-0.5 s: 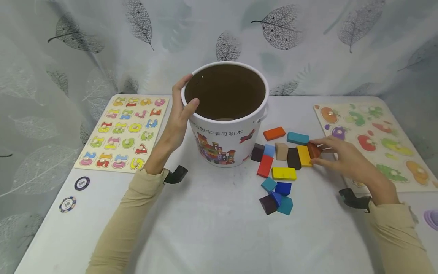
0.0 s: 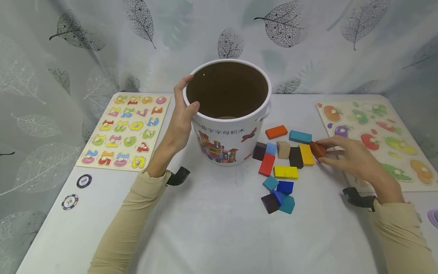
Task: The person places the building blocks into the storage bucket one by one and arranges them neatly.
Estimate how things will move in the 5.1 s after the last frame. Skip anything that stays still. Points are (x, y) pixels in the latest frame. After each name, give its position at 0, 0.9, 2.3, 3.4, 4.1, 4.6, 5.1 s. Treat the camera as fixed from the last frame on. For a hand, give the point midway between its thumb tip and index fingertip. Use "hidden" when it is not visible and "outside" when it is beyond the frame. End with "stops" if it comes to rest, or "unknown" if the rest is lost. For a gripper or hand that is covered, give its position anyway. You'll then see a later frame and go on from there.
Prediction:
brown triangular block: (318, 150) (289, 79) hidden hidden hidden hidden hidden
teal rectangular block: (300, 136) (300, 136) (300, 136) (308, 113) (252, 76) hidden hidden
right hand: (321, 153) (295, 80) (300, 110) (309, 113) (255, 76) (260, 77) (290, 87)

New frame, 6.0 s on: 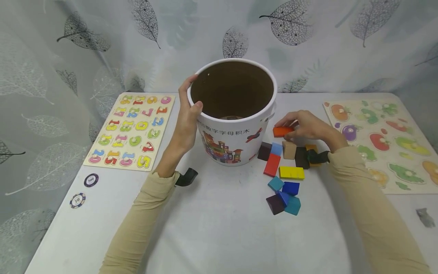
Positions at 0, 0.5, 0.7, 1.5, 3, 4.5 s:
orange rectangular block: (283, 131) (301, 79) (282, 65) hidden (236, 117) (236, 117)
golden yellow rectangular block: (312, 154) (312, 154) (312, 154) (312, 154) (321, 143) hidden
right hand: (283, 131) (298, 80) (285, 65) (264, 83) (321, 144) (264, 84)

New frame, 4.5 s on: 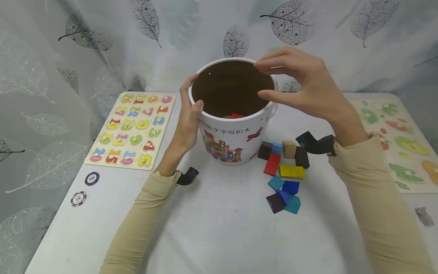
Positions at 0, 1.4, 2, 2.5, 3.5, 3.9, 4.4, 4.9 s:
black rectangular block: (302, 157) (308, 156) (316, 114) (255, 75) hidden hidden hidden hidden
natural wood block: (289, 149) (289, 149) (289, 149) (289, 149) (289, 149) (291, 150) (297, 146) (298, 145)
right hand: (265, 83) (309, 158) (318, 118) (260, 79) (297, 121) (287, 150) (298, 150) (303, 146)

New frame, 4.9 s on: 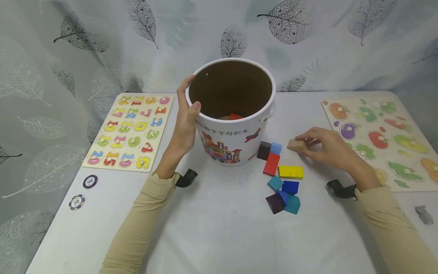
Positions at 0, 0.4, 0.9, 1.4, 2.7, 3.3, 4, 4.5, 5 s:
natural wood block: (296, 145) (303, 94) (249, 81) hidden hidden hidden hidden hidden hidden
bright yellow rectangular block: (291, 172) (291, 172) (291, 172) (291, 172) (291, 171) (312, 135) (246, 80) (243, 91) hidden
right hand: (302, 146) (311, 99) (258, 84) (253, 93) (291, 175) (314, 138) (250, 82) (247, 87) (293, 101)

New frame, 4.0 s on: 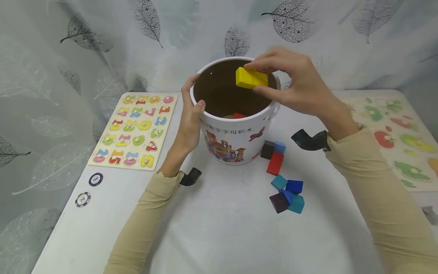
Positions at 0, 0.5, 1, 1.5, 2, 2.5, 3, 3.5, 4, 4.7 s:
bright yellow rectangular block: (251, 78) (249, 89) hidden hidden hidden hidden hidden hidden hidden hidden
light blue cube: (280, 147) (280, 147) (280, 147) (280, 147) (285, 152) (299, 153) (305, 117) (261, 79) (252, 94) hidden
right hand: (254, 80) (252, 86) (299, 99) (286, 146) (287, 153) (299, 157) (307, 122) (268, 83) (260, 90) (289, 148)

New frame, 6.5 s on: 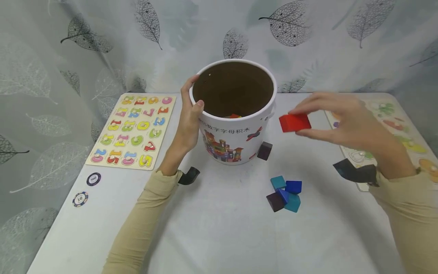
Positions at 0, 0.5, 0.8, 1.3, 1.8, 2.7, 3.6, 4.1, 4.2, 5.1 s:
red rectangular block: (295, 122) (251, 83) (250, 89) hidden hidden hidden hidden hidden hidden hidden
dark purple block: (265, 151) (265, 151) (265, 151) (265, 151) (265, 151) (269, 159) (290, 134) (251, 85) (246, 87) hidden
right hand: (298, 126) (257, 86) (255, 91) (275, 108) (280, 156) (272, 160) (297, 139) (262, 88) (256, 90) (275, 101)

